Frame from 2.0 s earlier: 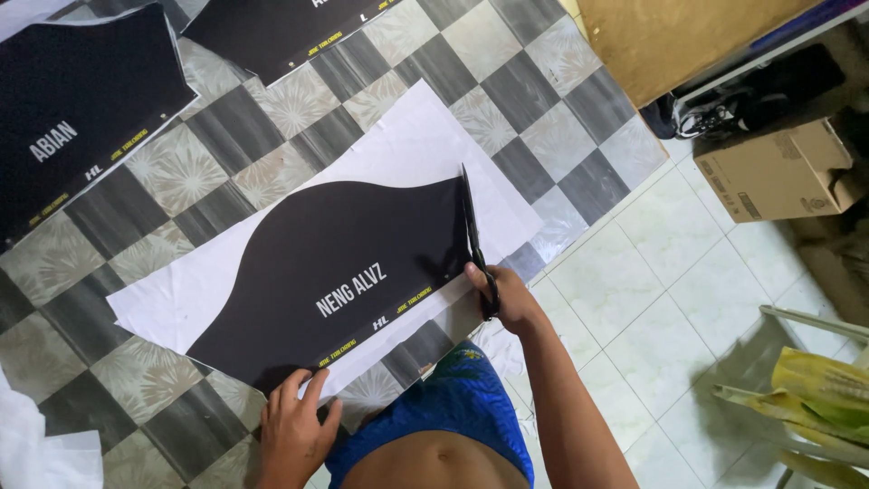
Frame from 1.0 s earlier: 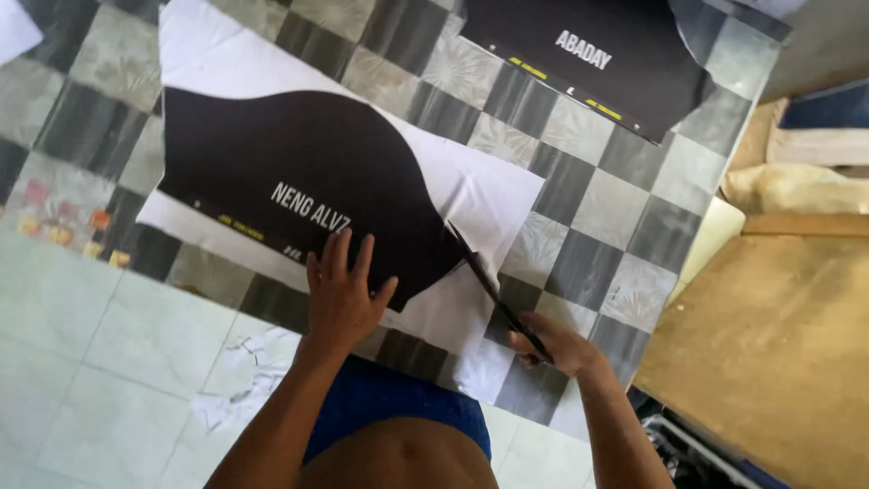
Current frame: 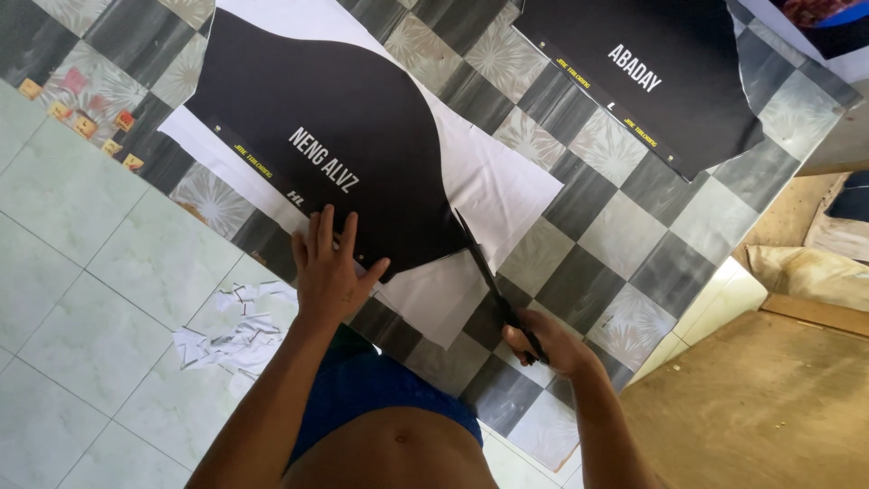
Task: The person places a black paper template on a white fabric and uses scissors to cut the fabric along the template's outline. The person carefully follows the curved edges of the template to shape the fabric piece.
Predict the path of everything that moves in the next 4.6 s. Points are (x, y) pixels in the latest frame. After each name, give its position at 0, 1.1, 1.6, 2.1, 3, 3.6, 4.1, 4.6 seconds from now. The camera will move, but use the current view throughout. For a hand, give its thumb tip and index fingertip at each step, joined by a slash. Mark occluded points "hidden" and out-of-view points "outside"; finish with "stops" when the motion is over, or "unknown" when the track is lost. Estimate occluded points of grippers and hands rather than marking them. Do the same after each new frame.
black tailor's scissors: (501, 299) (501, 297) (496, 294) (495, 292) (482, 284) (465, 274) (447, 263) (440, 242)
left hand: (389, 260)/(353, 213) (390, 260)/(351, 213) (391, 260)/(350, 213) (390, 261)/(350, 214) (389, 261)/(350, 214) (392, 267)/(355, 218) (390, 280)/(365, 227) (385, 280)/(367, 232)
right hand: (500, 328)/(513, 344) (499, 329)/(518, 344) (496, 336)/(515, 346) (484, 322)/(507, 343) (465, 313)/(487, 329) (447, 294)/(467, 317) (427, 275)/(447, 301) (419, 247)/(437, 280)

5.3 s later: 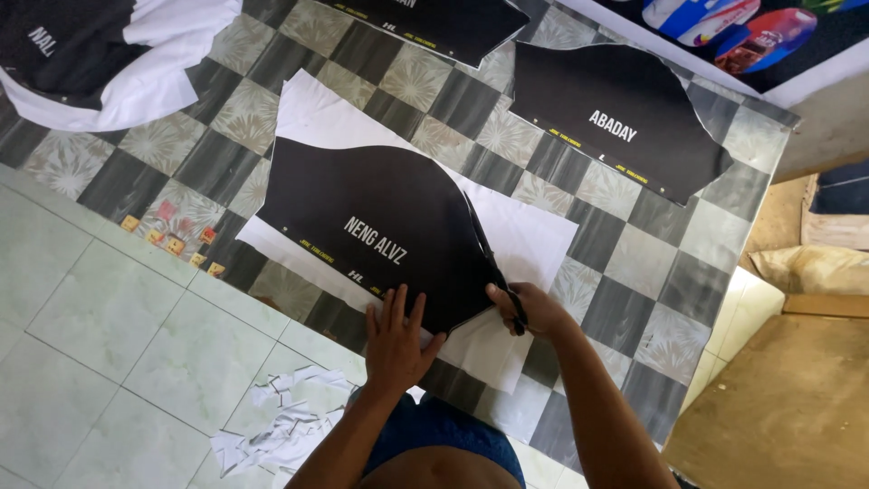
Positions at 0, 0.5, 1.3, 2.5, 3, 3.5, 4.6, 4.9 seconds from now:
black tailor's scissors: (497, 274) (505, 260) (506, 237) (504, 212) (509, 209) (506, 206) (497, 189) (491, 182)
right hand: (482, 286)/(504, 306) (490, 272)/(511, 289) (498, 253)/(518, 264) (499, 231)/(525, 237) (510, 230)/(531, 232) (506, 229)/(528, 228) (501, 211)/(516, 215) (496, 203)/(521, 201)

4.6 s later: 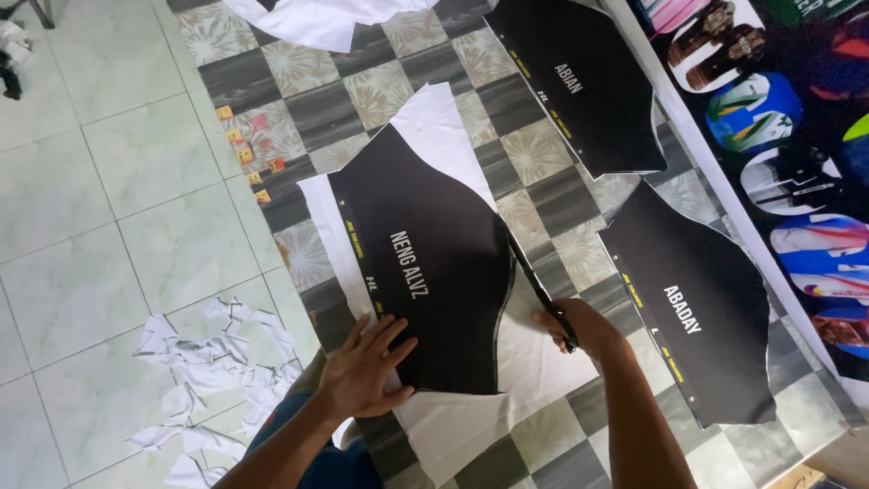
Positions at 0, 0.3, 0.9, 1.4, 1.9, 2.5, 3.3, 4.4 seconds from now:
black tailor's scissors: (542, 295) (541, 284) (543, 272) (541, 267) (541, 267) (537, 255) (543, 246) (535, 237)
left hand: (414, 389)/(417, 338) (414, 388)/(416, 339) (414, 390)/(417, 341) (412, 390)/(416, 341) (412, 390)/(416, 341) (412, 391)/(416, 342) (429, 369)/(427, 324) (470, 274)/(471, 232)
right hand: (533, 317)/(544, 330) (533, 306)/(557, 320) (537, 297)/(557, 307) (536, 289)/(555, 300) (536, 291)/(554, 299) (535, 284)/(554, 288) (546, 269)/(555, 275) (547, 269)/(550, 258)

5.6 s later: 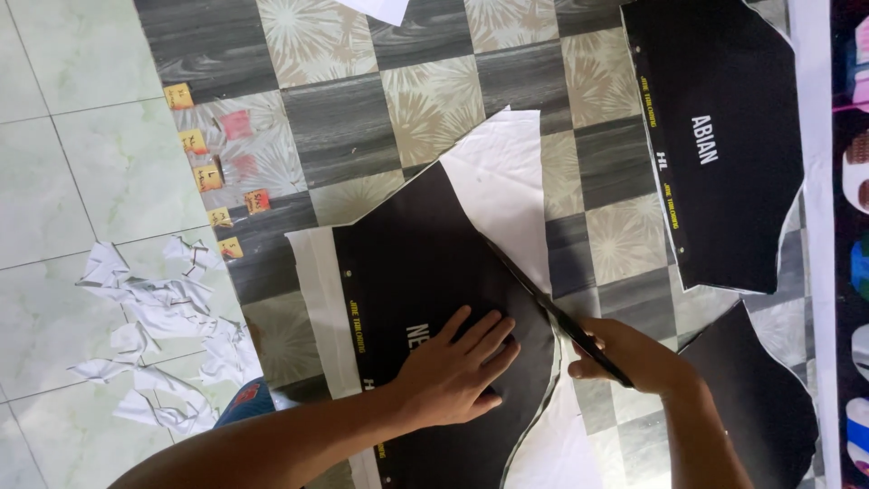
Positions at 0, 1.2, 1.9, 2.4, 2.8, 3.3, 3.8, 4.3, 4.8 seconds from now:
black tailor's scissors: (566, 321) (525, 309) (510, 291) (502, 274) (489, 245) (509, 402) outside outside outside
left hand: (500, 401)/(515, 347) (497, 405)/(513, 347) (496, 405)/(515, 344) (496, 403)/(512, 345) (498, 403)/(510, 345) outside/(425, 471) outside outside outside
right hand: (565, 373)/(576, 358) (513, 358)/(527, 357) (490, 335)/(512, 342) (485, 320)/(508, 329) (477, 289)/(500, 303) (534, 475)/(503, 456) outside outside outside

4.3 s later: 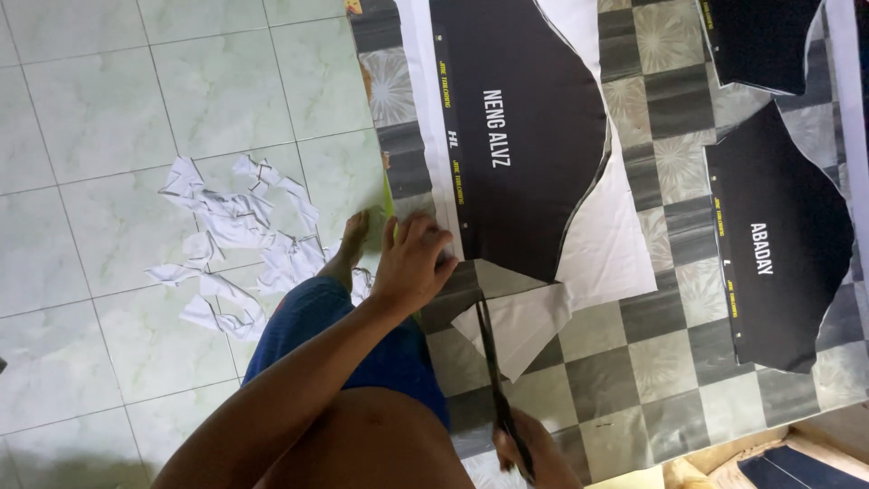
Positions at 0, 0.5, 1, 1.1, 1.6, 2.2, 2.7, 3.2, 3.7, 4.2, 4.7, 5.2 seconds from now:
black tailor's scissors: (500, 398) (491, 377) (482, 372) (480, 369) (477, 345) (477, 342) (477, 343) (473, 326) (469, 308) (468, 289) (464, 265) (463, 246)
right hand: (497, 426)/(496, 432) (481, 405)/(484, 420) (471, 399)/(473, 414) (468, 391)/(464, 400) (462, 362)/(471, 380) (461, 359)/(471, 378) (461, 360)/(473, 376) (458, 344)/(468, 364) (452, 323)/(462, 347) (447, 304)/(461, 334) (444, 282)/(460, 309) (440, 261)/(453, 292)

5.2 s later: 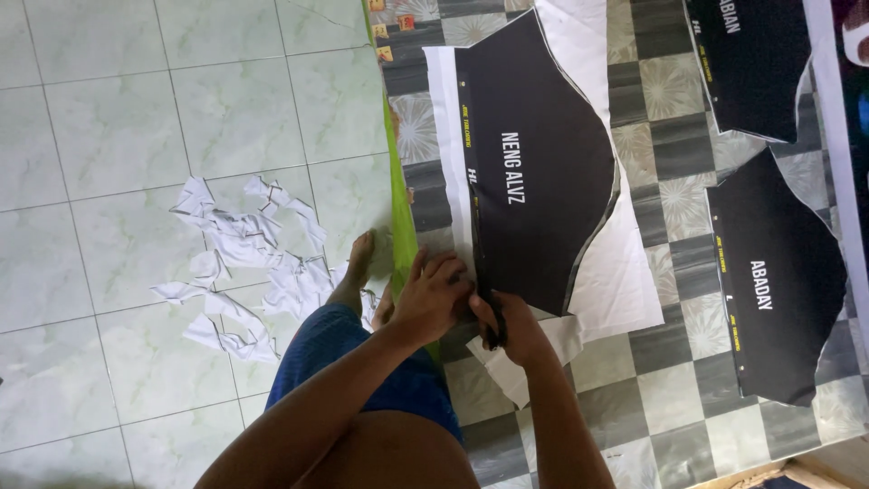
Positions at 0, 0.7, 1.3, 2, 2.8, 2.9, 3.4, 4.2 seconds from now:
black tailor's scissors: (483, 280) (479, 245) (480, 223) (477, 199) (476, 164) (476, 156) (473, 128) (602, 350)
left hand: (468, 296)/(469, 285) (469, 296)/(470, 286) (466, 303)/(468, 294) (464, 302)/(467, 294) (461, 303)/(468, 295) (461, 302)/(469, 295) (459, 304)/(468, 295) (462, 87)/(462, 71)
right hand: (463, 294)/(474, 323) (458, 252)/(473, 291) (460, 231)/(471, 266) (463, 203)/(474, 231) (462, 174)/(470, 196) (462, 165)/(472, 192) (460, 137)/(471, 168) (565, 355)/(571, 374)

